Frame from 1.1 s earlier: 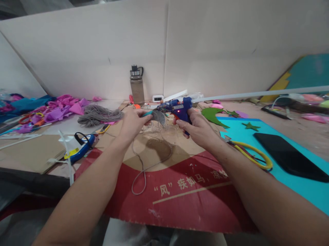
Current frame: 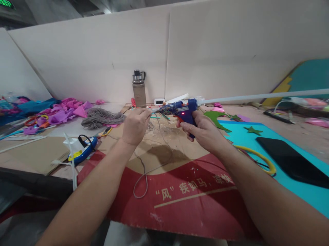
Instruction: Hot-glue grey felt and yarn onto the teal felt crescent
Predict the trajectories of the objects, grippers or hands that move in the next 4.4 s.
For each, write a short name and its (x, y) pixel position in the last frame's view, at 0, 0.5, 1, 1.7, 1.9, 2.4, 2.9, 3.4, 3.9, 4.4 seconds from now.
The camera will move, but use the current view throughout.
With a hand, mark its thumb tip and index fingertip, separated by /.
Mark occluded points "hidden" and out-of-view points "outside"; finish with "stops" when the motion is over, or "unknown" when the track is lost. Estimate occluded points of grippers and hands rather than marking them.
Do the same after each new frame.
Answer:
blue hot glue gun: (185, 111) (186, 111) (186, 111) (187, 110) (191, 109) (185, 129) (190, 127) hidden hidden hidden
teal and grey felt crescent: (156, 111) (157, 111) (157, 112) (157, 111) (155, 112) (162, 116) (165, 121) (173, 127) (177, 130) (178, 131)
left hand: (151, 115)/(153, 114) (151, 115)/(153, 114) (151, 115)/(154, 114) (149, 114)/(152, 113) (148, 114)/(150, 112) (155, 117)/(155, 120) (161, 121)/(162, 122) (167, 125)/(166, 127) (170, 128)/(168, 131) (172, 129)/(170, 130)
right hand: (180, 122)/(181, 118) (180, 122)/(182, 118) (180, 122)/(181, 118) (181, 122)/(183, 119) (186, 118)/(187, 114) (182, 126)/(190, 129) (162, 127)/(170, 124) (174, 118)/(173, 119) (175, 118)/(175, 122) (176, 118)/(176, 123)

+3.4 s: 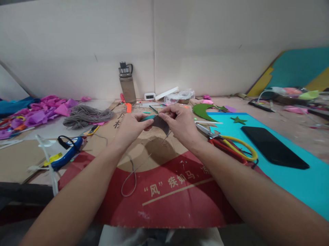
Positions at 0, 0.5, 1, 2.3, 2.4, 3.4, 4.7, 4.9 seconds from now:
teal and grey felt crescent: (160, 122) (164, 125) (165, 126) (166, 126) (166, 126) (165, 124) (162, 118) (159, 116)
right hand: (161, 113)/(160, 114) (161, 113)/(162, 116) (162, 113)/(163, 118) (162, 115)/(164, 118) (161, 116)/(165, 119) (164, 114)/(166, 116) (166, 111)/(166, 113) (163, 115)/(165, 113)

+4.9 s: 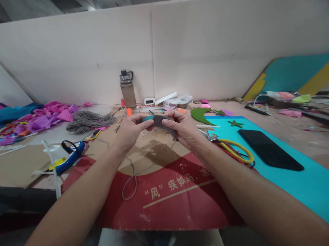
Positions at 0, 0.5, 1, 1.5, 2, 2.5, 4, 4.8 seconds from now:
teal and grey felt crescent: (159, 121) (159, 125) (159, 124) (158, 125) (158, 126) (158, 127) (158, 130) (159, 130)
left hand: (155, 122)/(154, 122) (156, 126)/(154, 126) (156, 125)/(154, 124) (155, 121)/(157, 122) (157, 128)/(156, 124) stops
right hand: (162, 121)/(165, 118) (161, 121)/(164, 122) (161, 121)/(163, 122) (162, 121)/(164, 123) (161, 122)/(165, 125) (161, 123)/(166, 125) (161, 125)/(166, 128) (161, 126)/(166, 128)

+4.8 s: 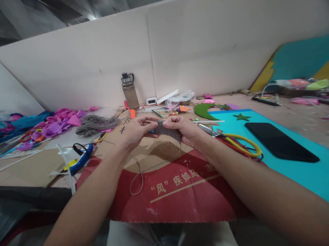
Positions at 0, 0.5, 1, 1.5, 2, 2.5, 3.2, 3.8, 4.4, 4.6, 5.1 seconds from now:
teal and grey felt crescent: (161, 128) (161, 129) (161, 128) (142, 109) (145, 109) (151, 113) (144, 108) (150, 111) (149, 110) (150, 111) (159, 123)
grey yarn strand: (141, 172) (142, 171) (142, 172) (140, 169) stops
left hand: (160, 124)/(158, 123) (158, 125)/(155, 126) (156, 122)/(154, 124) (133, 111)/(132, 110) (135, 110)/(133, 110) (143, 111)/(141, 112) (133, 111)/(133, 110) (139, 112)/(138, 111) (139, 113)/(138, 111) (139, 112)/(138, 112) (159, 120)/(156, 121)
right hand: (162, 124)/(168, 126) (162, 127)/(169, 129) (162, 123)/(168, 126) (164, 115)/(162, 126) (165, 115)/(166, 122) (167, 118)/(170, 125) (188, 97)/(187, 105) (166, 116)/(168, 122) (169, 109)/(165, 119) (175, 105)/(167, 116) (160, 122)/(160, 120)

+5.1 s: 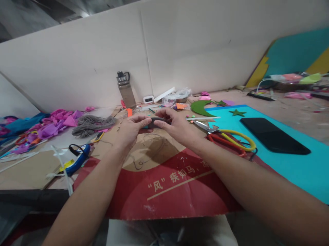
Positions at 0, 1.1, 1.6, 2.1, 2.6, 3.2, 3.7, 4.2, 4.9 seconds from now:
teal and grey felt crescent: (154, 122) (154, 125) (159, 119) (152, 123) (151, 125) (153, 129) (154, 132) (155, 135) (155, 137)
left hand: (153, 119)/(151, 120) (154, 123)/(155, 122) (145, 113)/(143, 115) (151, 121)/(150, 123) (151, 120)/(150, 121) (151, 124)/(148, 125) (149, 123)/(147, 128) (152, 126)/(148, 132) (150, 132)/(150, 130)
right hand: (155, 120)/(155, 119) (154, 126)/(149, 122) (159, 120)/(161, 123) (156, 128)/(154, 124) (157, 123)/(154, 115) (158, 131)/(159, 134) (158, 134)/(162, 137) (156, 127)/(159, 134) (158, 128)/(166, 138)

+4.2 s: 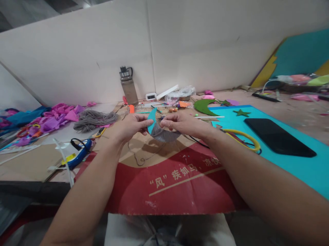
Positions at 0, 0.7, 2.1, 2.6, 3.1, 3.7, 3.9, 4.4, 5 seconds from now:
blue hot glue gun: (162, 118) (162, 118) (175, 122) (175, 116) (178, 96) (162, 108) stops
teal and grey felt crescent: (158, 132) (158, 134) (140, 109) (141, 110) (137, 110) stops
left hand: (155, 123)/(150, 128) (153, 128)/(153, 127) (136, 108)/(133, 108) (135, 110)/(133, 110) (133, 110)/(130, 110) (135, 111)/(132, 111) stops
right hand: (160, 123)/(162, 130) (162, 124)/(169, 135) (173, 125)/(180, 128) (176, 121)/(178, 123) (175, 105)/(177, 102) (163, 119)/(161, 110) (162, 119)/(160, 108) (163, 119)/(160, 108) (164, 119)/(161, 105)

